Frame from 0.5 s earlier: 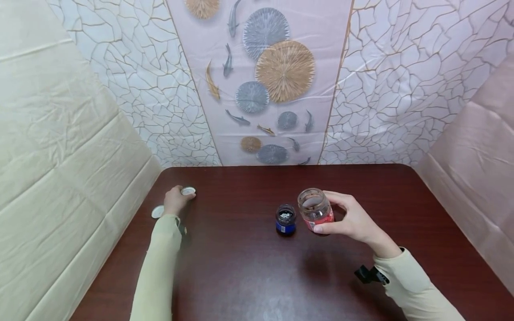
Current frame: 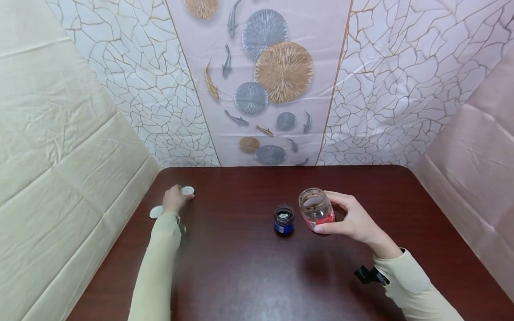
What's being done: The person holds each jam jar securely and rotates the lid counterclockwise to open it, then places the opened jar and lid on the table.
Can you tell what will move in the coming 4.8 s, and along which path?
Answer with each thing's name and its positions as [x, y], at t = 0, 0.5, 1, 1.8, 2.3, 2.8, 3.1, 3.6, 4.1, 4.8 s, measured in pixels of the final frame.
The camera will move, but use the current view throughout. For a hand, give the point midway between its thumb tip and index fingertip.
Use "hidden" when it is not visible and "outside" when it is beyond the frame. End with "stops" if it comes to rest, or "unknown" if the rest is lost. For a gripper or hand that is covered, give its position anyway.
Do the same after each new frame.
glass jam jar with red label: [316, 210] [319, 210] [320, 209] [324, 203] [326, 198] [326, 188] [327, 183] [328, 176] [323, 171] [313, 166]
left hand: [194, 191] [194, 192] [193, 192] [193, 192] [200, 190] [215, 189] [224, 190] [230, 192] stops
right hand: [315, 211] [318, 213] [319, 211] [322, 206] [323, 199] [324, 189] [326, 184] [326, 176] [322, 171] [311, 168]

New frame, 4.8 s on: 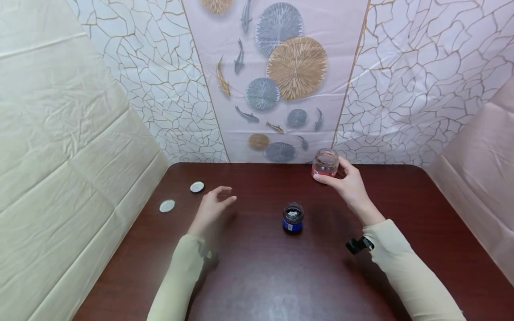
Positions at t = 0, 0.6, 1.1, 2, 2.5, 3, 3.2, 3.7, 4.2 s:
glass jam jar with red label: [325, 165] [319, 167] [314, 172] [311, 181] [309, 183] [307, 185] [307, 185] [308, 186] [311, 188]
right hand: [323, 166] [317, 166] [313, 171] [311, 180] [310, 183] [309, 184] [309, 185] [309, 187] [312, 188]

